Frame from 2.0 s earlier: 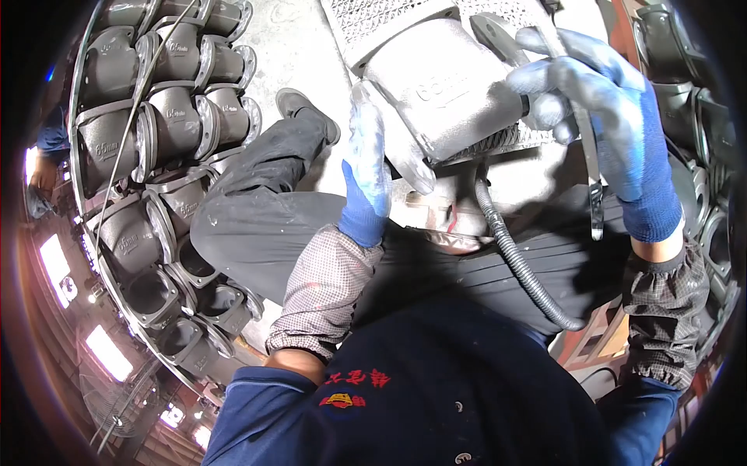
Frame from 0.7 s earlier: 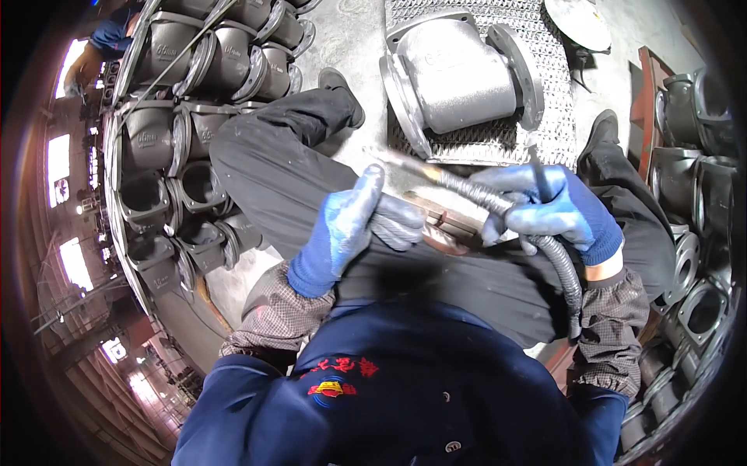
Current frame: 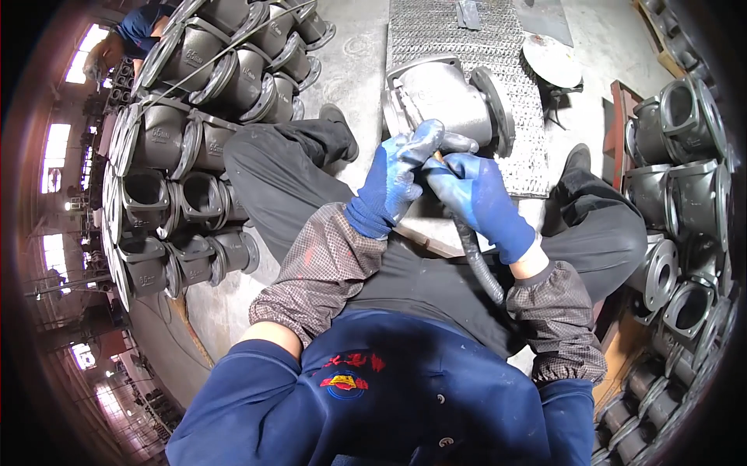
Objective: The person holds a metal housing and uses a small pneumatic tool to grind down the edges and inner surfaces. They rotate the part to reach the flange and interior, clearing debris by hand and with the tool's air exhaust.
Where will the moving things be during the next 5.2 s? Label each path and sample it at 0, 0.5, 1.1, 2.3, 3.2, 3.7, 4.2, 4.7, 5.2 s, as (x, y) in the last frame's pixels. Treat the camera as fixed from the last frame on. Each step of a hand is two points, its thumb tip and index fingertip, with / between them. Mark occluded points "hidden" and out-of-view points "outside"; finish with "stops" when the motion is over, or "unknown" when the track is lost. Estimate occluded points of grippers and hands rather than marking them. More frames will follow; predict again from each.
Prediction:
grey cast metal flanged housing: (446, 103) (446, 103) (444, 108) (438, 105) (429, 101) (430, 102) (437, 111) (440, 116) (442, 119)
pneumatic pencil grinder with ribbed hose: (455, 210) (553, 124) (515, 127) (445, 164) (425, 152) (434, 142) (497, 151) (493, 150) (501, 163)
long flat metal file: (547, 108) (568, 59) (533, 60) (470, 91) (464, 81) (474, 83) (514, 105) (512, 101) (509, 91)
left hand: (430, 125)/(460, 143) (367, 19)/(384, 37) (438, 63)/(430, 65) (444, 46)/(424, 58) (429, 45)/(421, 62) (428, 47)/(424, 66) (434, 55)/(432, 70) (431, 65)/(431, 78) (424, 74)/(424, 86)
right hand: (426, 174)/(435, 181) (549, 68)/(531, 73) (504, 64)/(512, 74) (453, 107)/(469, 96) (440, 98)/(448, 93) (443, 94)/(445, 92) (490, 106)/(475, 115) (484, 111)/(477, 119) (486, 109)/(479, 122)

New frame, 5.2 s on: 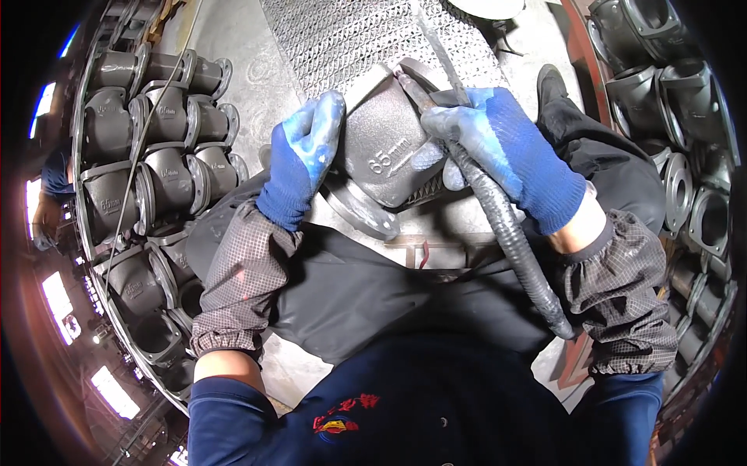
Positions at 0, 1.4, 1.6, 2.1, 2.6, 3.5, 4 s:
grey cast metal flanged housing: (383, 142) (384, 130) (382, 124) (387, 118) (385, 129) (389, 115) (378, 119)
pneumatic pencil grinder with ribbed hose: (476, 181) (431, 239) (427, 229) (442, 235) (458, 255) (510, 123) (505, 132)
long flat metal file: (453, 76) (366, 152) (358, 147) (359, 145) (376, 160) (479, 49) (481, 45)
left hand: (333, 99)/(342, 108) (330, 115)/(328, 76) (327, 113)/(328, 75) (324, 110)/(321, 76) (331, 108)/(337, 81) (286, 99)/(288, 88) (296, 142)/(317, 127)
right hand: (433, 122)/(429, 132) (374, 207)/(385, 228) (363, 202)/(380, 215) (366, 197)/(373, 197) (389, 218)/(406, 216) (461, 83)/(451, 71) (462, 84)/(444, 73)

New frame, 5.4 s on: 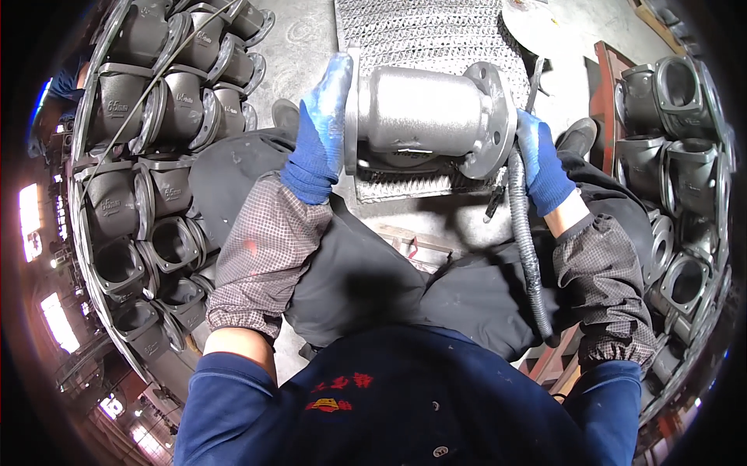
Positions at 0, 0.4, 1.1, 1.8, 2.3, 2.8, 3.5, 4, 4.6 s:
grey cast metal flanged housing: (423, 114) (435, 120) (431, 100) (402, 67) (407, 68) (439, 69) (485, 71) (508, 94) (508, 94)
pneumatic pencil grinder with ribbed hose: (516, 175) (529, 178) (528, 138) (499, 125) (506, 129) (532, 136) (569, 138) (502, 210) (565, 204)
long flat metal file: (532, 96) (538, 106) (551, 68) (523, 57) (530, 61) (569, 78) (604, 120) (536, 164) (592, 135)
left hand: (345, 73)/(357, 61) (376, 87)/(391, 51) (373, 61)/(391, 31) (318, 3)/(341, 7) (337, 10)/(354, 15) (405, 10)/(415, 0) (517, 160)/(541, 118) (497, 153)/(516, 152) (450, 115)/(457, 125)
right hand: (507, 108)/(493, 110) (506, 119)/(492, 115) (521, 69)/(504, 63) (492, 61)/(478, 66) (499, 68)/(486, 69) (541, 82)/(526, 81) (598, 106)/(561, 88) (519, 198)/(485, 216) (565, 152)/(555, 146)

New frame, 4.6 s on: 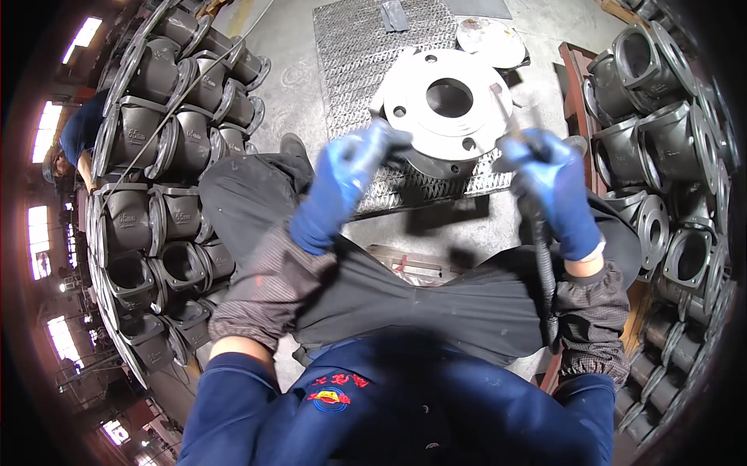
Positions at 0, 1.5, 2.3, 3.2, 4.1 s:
grey cast metal flanged housing: (444, 107) (385, 136) (384, 128) (446, 138) (398, 140)
pneumatic pencil grinder with ribbed hose: (535, 204) (467, 231) stops
long flat metal file: (536, 122) (491, 73) hidden (553, 122) (508, 150)
left hand: (388, 129)/(405, 140) (338, 128)/(337, 82) (313, 81)/(321, 45) (392, 88)/(408, 96) (351, 121)/(351, 99)
right hand: (508, 145)/(503, 144) (463, 89)/(454, 92) (464, 142)/(466, 96) (521, 143)/(510, 136) (477, 163)/(466, 156)

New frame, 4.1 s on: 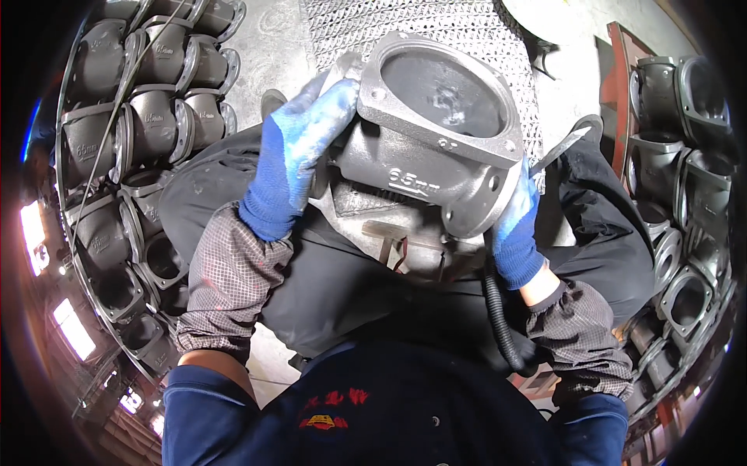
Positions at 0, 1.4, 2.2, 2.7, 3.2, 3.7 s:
grey cast metal flanged housing: (423, 134) (384, 128) (373, 124) (395, 81) (378, 133) (381, 140)
pneumatic pencil grinder with ribbed hose: (490, 274) (490, 274) (536, 203) (351, 140) (508, 231) (538, 173)
long flat metal file: (551, 154) (564, 161) (607, 220) (305, 146) (574, 160) (527, 115)
left hand: (358, 114)/(357, 72) (338, 109)/(303, 51) (299, 86)/(318, 58) (331, 80)/(324, 77) (322, 94)/(330, 46) (333, 111)/(353, 83)
right hand: (513, 163)/(498, 145) (550, 171)/(553, 183) (545, 187)/(534, 145) (313, 170)/(364, 156) (480, 206)/(448, 166) (503, 147)/(501, 141)

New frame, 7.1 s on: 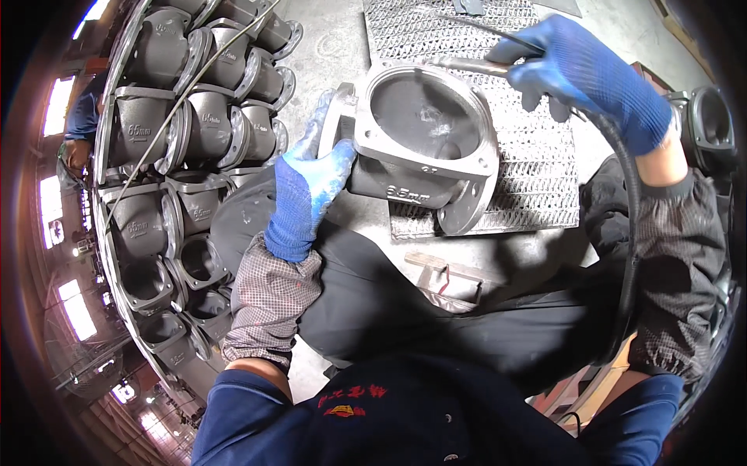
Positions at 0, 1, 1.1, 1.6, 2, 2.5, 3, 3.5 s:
grey cast metal flanged housing: (414, 146) (428, 147) (429, 147) (448, 154) (457, 157) (454, 151) (448, 135) (449, 133)
pneumatic pencil grinder with ribbed hose: (525, 77) (526, 102) (553, 106) (574, 199) (569, 203) (575, 204) (517, 209) (558, 174)
long flat metal file: (504, 35) (491, 69) (524, 45) (603, 158) (598, 161) (613, 160) (548, 136) (604, 138)
left hand: (352, 144)/(333, 107) (365, 140)/(341, 98) (371, 138)/(349, 96) (393, 158)/(366, 104) (395, 167)/(388, 113) (400, 138)/(387, 85) (389, 108)/(409, 74) (389, 120)/(402, 80)
right hand: (529, 76)/(507, 57) (497, 90)/(482, 69) (521, 83)/(509, 64) (569, 168)/(558, 158) (562, 173)/(553, 159) (578, 163)/(566, 146) (518, 144)/(512, 136) (566, 136)/(559, 116)

